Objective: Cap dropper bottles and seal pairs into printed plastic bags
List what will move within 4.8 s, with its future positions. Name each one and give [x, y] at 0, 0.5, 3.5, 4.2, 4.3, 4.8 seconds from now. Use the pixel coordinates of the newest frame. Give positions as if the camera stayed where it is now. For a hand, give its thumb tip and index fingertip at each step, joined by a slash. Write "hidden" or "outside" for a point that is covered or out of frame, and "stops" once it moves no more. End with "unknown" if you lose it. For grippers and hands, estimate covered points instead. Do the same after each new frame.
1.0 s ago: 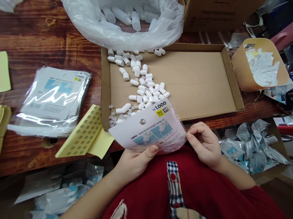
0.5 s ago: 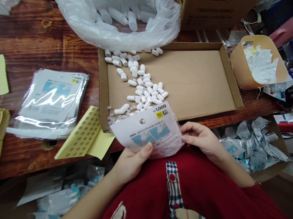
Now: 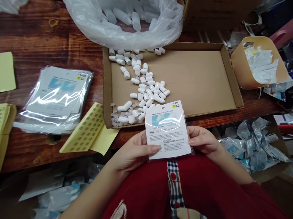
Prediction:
translucent dropper bottle: hidden hidden hidden [45, 130] [40, 142] [46, 157]
left hand: [163, 148]/[168, 131] [164, 157]/[167, 136] [50, 144]/[49, 131] [50, 131]/[50, 110] [50, 142]/[46, 122] [63, 150]/[80, 141]
right hand: [189, 143]/[188, 143] [184, 149]/[182, 137] [125, 17]/[130, 11] outside/[79, 8] [93, 1]/[100, 1] [84, 1]/outside

